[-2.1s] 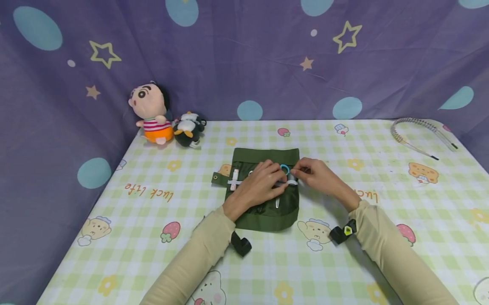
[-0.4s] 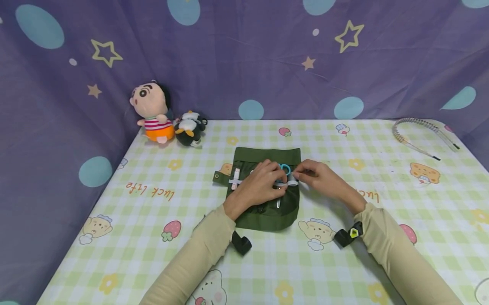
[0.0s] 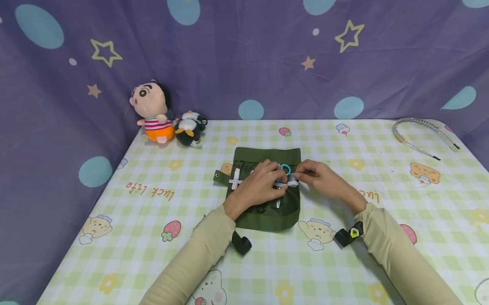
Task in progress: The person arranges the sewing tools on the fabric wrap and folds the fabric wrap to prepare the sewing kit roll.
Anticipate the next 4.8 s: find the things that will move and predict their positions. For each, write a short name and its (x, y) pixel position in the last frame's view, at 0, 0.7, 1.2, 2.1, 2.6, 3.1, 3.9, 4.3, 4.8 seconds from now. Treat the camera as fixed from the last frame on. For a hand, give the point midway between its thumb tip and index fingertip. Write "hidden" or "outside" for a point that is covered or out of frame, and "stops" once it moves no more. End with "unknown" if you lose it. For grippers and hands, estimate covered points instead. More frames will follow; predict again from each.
left hand: (280, 185) (280, 186) (280, 185) (280, 186) (280, 187) (280, 187) (280, 187) (281, 187) (269, 184)

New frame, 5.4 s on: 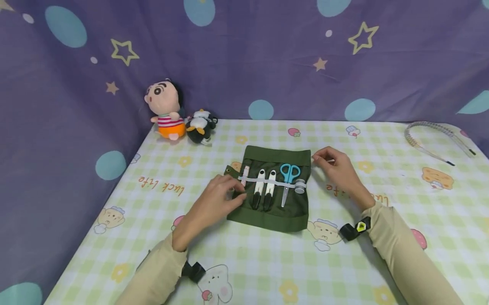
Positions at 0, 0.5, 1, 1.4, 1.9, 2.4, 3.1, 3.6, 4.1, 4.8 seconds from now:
green fabric tool wrap: (273, 188) (273, 188) (272, 188) (272, 188) (272, 189) (277, 188) (284, 182) stops
small gray thread spool: (300, 186) (300, 186) (300, 186) (300, 186) (300, 190) (302, 195) (298, 201) (292, 201) (287, 201) (287, 201)
left hand: (240, 194) (227, 209) (225, 216) (225, 218) (222, 214) (223, 196) (229, 168) (240, 153) (246, 148) (244, 148)
right hand: (309, 157) (307, 149) (303, 148) (301, 149) (305, 154) (319, 162) (330, 184) (332, 201) (328, 209) (326, 212)

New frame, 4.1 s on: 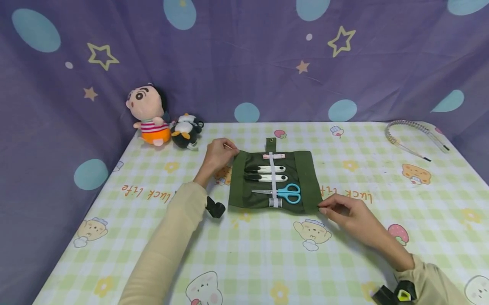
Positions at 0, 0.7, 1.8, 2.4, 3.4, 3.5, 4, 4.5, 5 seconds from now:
left hand: (232, 151) (231, 151) (233, 212) (230, 209) (229, 194) (228, 192) (229, 187) (229, 182) (230, 182)
right hand: (315, 209) (313, 212) (307, 212) (307, 210) (309, 195) (309, 193) (307, 185) stops

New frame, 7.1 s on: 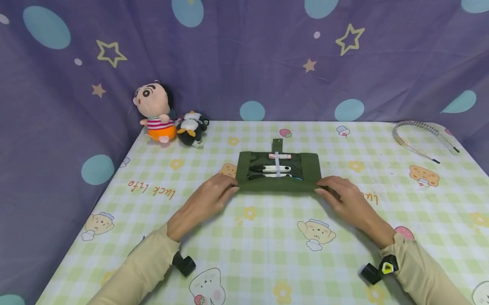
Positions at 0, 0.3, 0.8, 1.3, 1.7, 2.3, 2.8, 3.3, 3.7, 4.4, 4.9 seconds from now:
left hand: (233, 188) (233, 182) (234, 171) (236, 166) (238, 168) (236, 167) stops
right hand: (311, 189) (312, 185) (313, 176) (311, 168) (308, 166) (308, 165) (307, 164) (307, 164) (307, 166) (298, 158) (279, 145)

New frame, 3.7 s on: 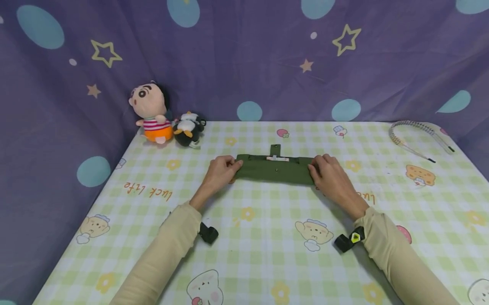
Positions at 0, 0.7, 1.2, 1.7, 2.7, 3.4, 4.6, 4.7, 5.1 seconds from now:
right hand: (305, 166) (295, 158) (276, 145) (273, 145) (269, 161) (271, 171) stops

